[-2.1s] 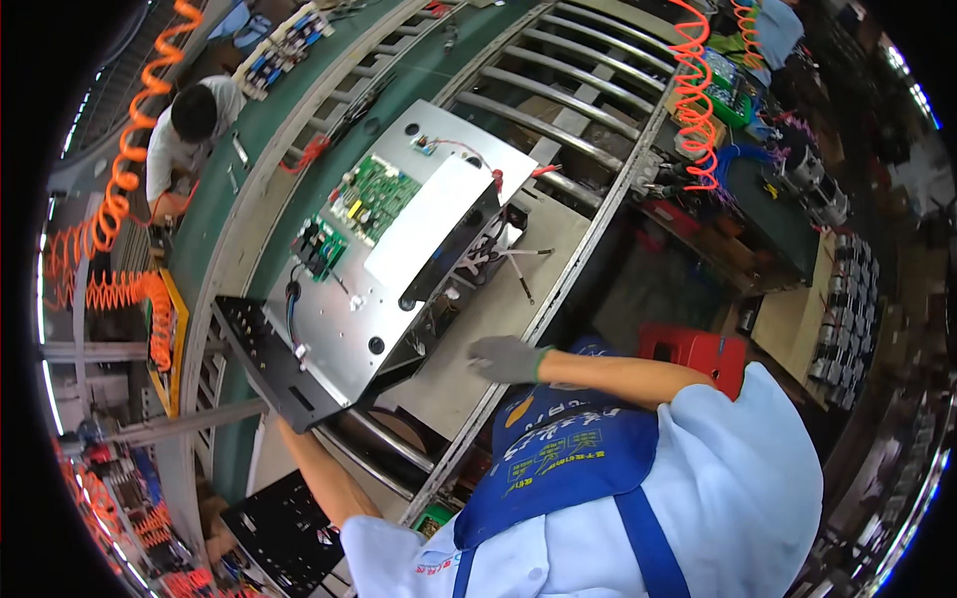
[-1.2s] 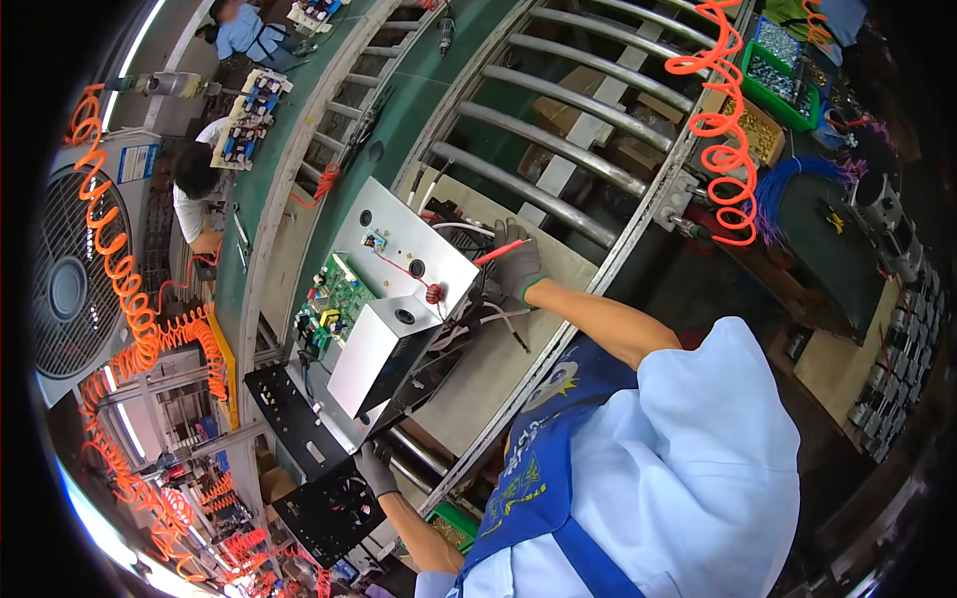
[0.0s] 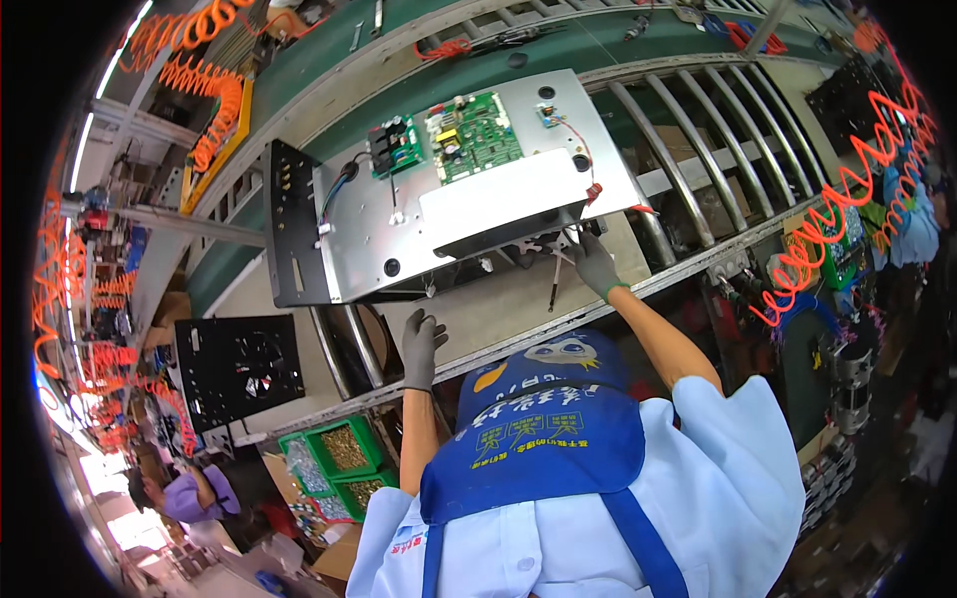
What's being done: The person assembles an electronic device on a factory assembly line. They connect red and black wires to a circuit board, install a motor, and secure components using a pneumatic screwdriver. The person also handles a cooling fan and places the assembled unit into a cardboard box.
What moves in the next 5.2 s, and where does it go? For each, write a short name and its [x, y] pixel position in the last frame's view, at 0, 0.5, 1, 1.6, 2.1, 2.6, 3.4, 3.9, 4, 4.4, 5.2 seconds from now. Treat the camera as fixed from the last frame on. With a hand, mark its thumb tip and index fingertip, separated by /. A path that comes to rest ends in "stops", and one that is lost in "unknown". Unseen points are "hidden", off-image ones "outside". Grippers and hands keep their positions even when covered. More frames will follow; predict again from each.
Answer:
left hand: [431, 319]/[423, 310] [460, 316]/[459, 308] [440, 306]/[442, 296] [356, 445]/[353, 448] [370, 433]/[367, 438] [359, 439]/[358, 438] [442, 331]/[470, 336] [417, 321]/[421, 319] [341, 299]/[338, 299] [306, 271]/[300, 271] [297, 278]/[296, 281]
right hand: [573, 250]/[581, 234] [576, 256]/[581, 254] [541, 277]/[543, 266] [515, 315]/[515, 306] [444, 378]/[446, 362] [456, 364]/[457, 350] [464, 342]/[456, 329] [502, 278]/[511, 267] [514, 260]/[525, 254] [504, 261]/[513, 266] [495, 265]/[514, 271]

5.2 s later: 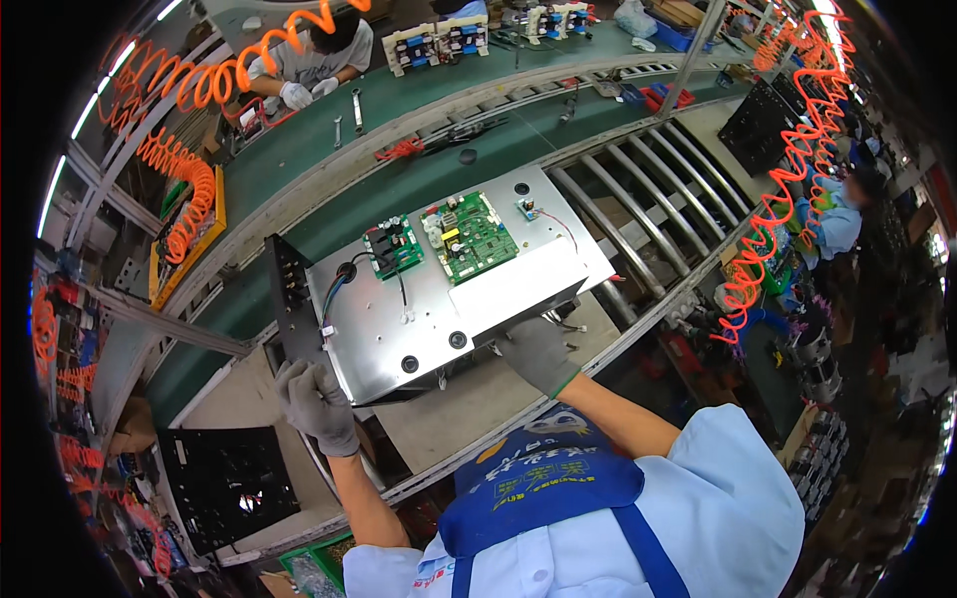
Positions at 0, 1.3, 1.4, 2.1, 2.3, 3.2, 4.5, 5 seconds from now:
metal chassis with green circuit boards: [437, 295] [436, 288] [436, 287] [436, 283] [435, 289] [418, 299] stops
pneumatic screwdriver: hidden hidden hidden hidden hidden outside [494, 215] [479, 270]
left hand: [321, 366]/[318, 369] [325, 363]/[320, 368] [324, 365]/[320, 370] [329, 365]/[325, 367] [324, 366]/[320, 367] [401, 427]/[396, 419] [427, 403]/[441, 397] [402, 424]/[405, 407]
right hand: [496, 341]/[512, 343] [499, 332]/[510, 334] [496, 331]/[502, 329] [498, 331]/[514, 335] [498, 339]/[515, 342] outside [462, 222]/[451, 201] [429, 312]/[407, 283]

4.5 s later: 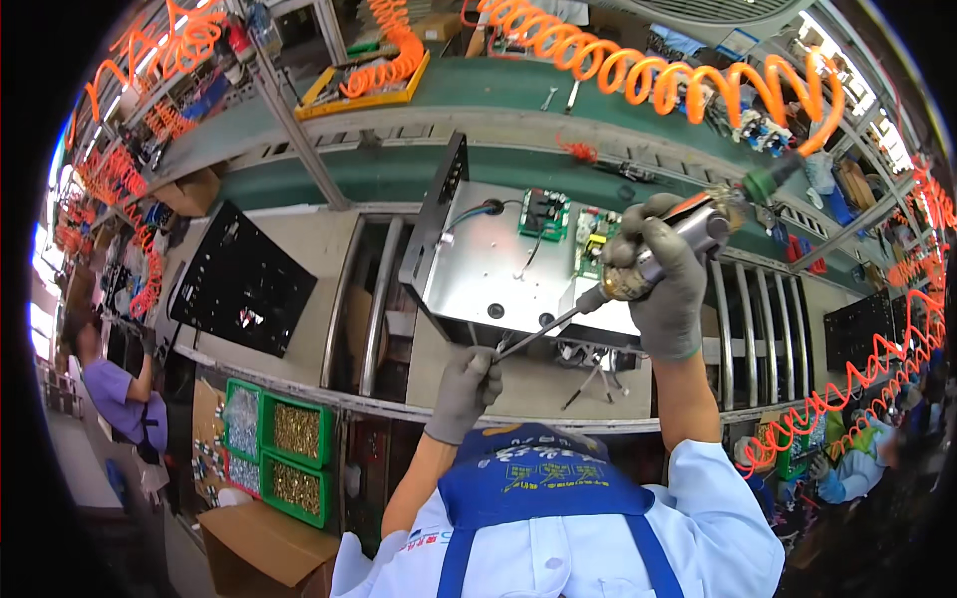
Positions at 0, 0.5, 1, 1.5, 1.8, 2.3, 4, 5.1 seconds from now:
metal chassis with green circuit boards: [526, 269] [526, 269] [513, 278] [518, 298] [531, 299] [530, 289] [536, 273] [537, 274]
pneumatic screwdriver: [673, 239] [645, 266] [628, 266] [521, 198] [465, 188] [495, 174] [707, 314] [759, 62]
left hand: [483, 353]/[496, 357] [445, 356]/[458, 345] [465, 326]/[499, 339] [447, 315]/[476, 336] [451, 315]/[481, 337] [449, 311]/[478, 334] [451, 315]/[457, 327] [444, 315]/[448, 318]
right hand: [652, 228]/[649, 210] [595, 268]/[590, 239] [569, 259]/[581, 237] [463, 222]/[461, 211] [424, 214]/[427, 202] [454, 192]/[453, 188] [623, 307]/[641, 281] [745, 49]/[753, 50]

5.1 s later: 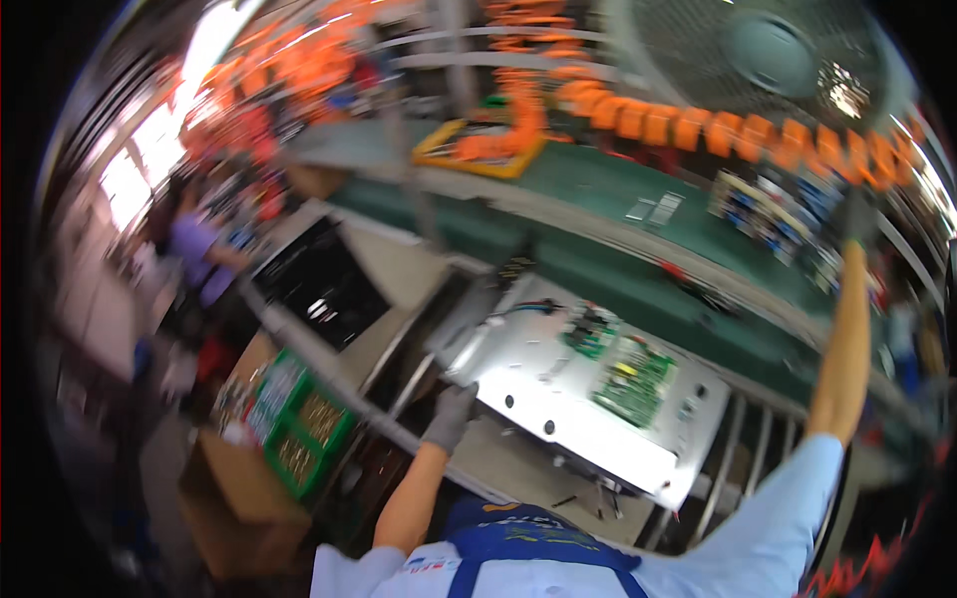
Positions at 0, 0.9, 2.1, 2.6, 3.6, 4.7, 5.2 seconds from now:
metal chassis with green circuit boards: [571, 381] [575, 386] [616, 469] [764, 484] [775, 488] stops
metal chassis with black fan panel: [320, 284] [320, 284] [320, 284] [320, 284] [320, 284] [324, 290] [341, 313]
beige pallet board: [531, 466] [531, 466] [546, 492] [658, 508] [728, 505] stops
beige pallet board: [366, 284] [366, 284] [366, 284] [366, 284] [366, 284] [264, 321] [283, 337]
red hose: hidden hidden hidden hidden hidden [253, 301] [264, 330]
left hand: [477, 384]/[481, 388] [398, 314]/[413, 309] [581, 391]/[586, 341] [748, 434]/[742, 390] [419, 421]/[417, 422] [382, 399]/[372, 382] [408, 422]/[407, 406]
right hand: [847, 186]/[855, 187] [684, 474]/[696, 467] [745, 469]/[752, 463] [796, 512]/[804, 505] [629, 466]/[625, 459] [269, 282]/[276, 258] [304, 297]/[305, 277]

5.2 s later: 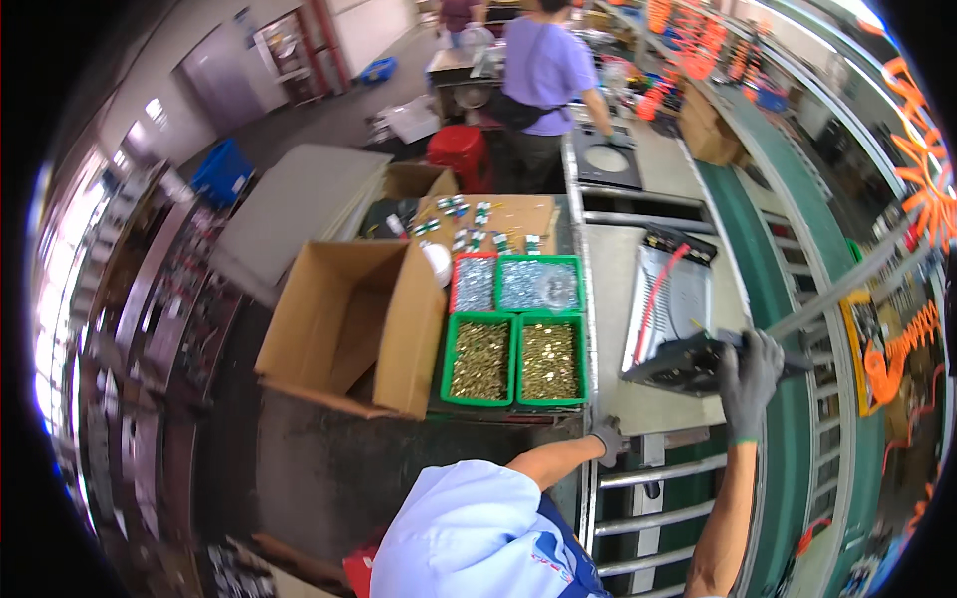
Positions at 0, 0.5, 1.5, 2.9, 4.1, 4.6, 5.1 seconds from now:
metal chassis with black fan panel: [680, 329] [686, 441] outside outside outside outside outside
beige pallet board: [655, 329] [667, 424] [669, 555] [685, 559] stops
red hose: [650, 302] [660, 437] [654, 558] outside outside stops
left hand: [607, 456]/[616, 435] [589, 510]/[585, 500] [651, 507]/[651, 484] [671, 527]/[666, 518] [644, 483]/[646, 472] [630, 465]/[628, 456] outside
right hand: [732, 350]/[750, 333] [734, 520]/[753, 502] outside outside outside outside outside

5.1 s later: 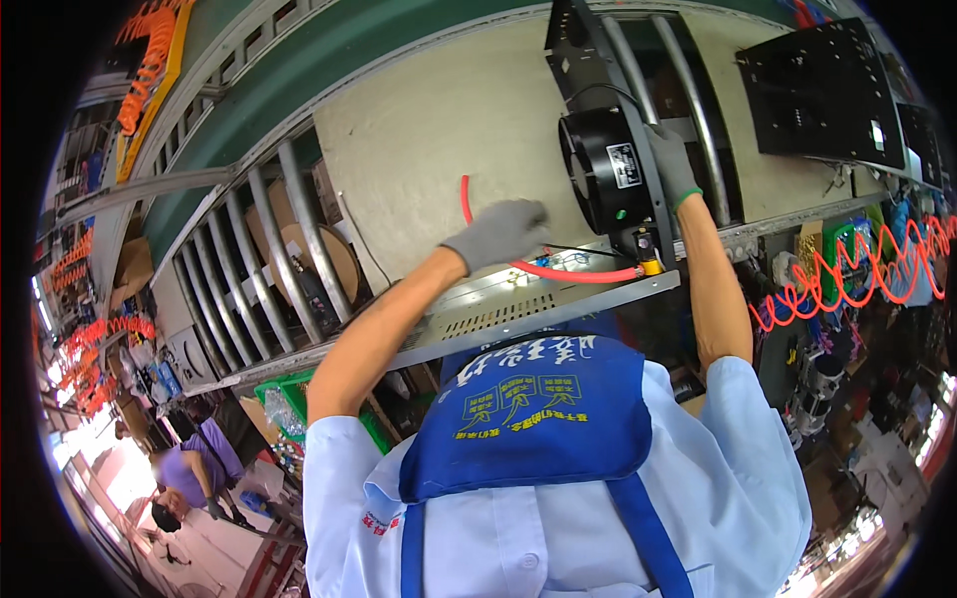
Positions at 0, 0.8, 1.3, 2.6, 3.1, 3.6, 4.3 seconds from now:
metal chassis with black fan panel: [576, 247] [590, 241] [582, 250] [541, 262] [545, 268] [554, 270] [543, 271]
red hose: [531, 269] [502, 256] [488, 319] [511, 333] stops
left hand: [545, 232]/[540, 220] [608, 291]/[595, 286] [475, 324]/[455, 316] [398, 325]/[398, 319] stops
right hand: [644, 124]/[635, 130] [662, 143]/[653, 142] [671, 169]/[666, 165] [555, 242]/[560, 240] [530, 276]/[532, 258] [540, 242]/[545, 238] [555, 263]/[563, 249]

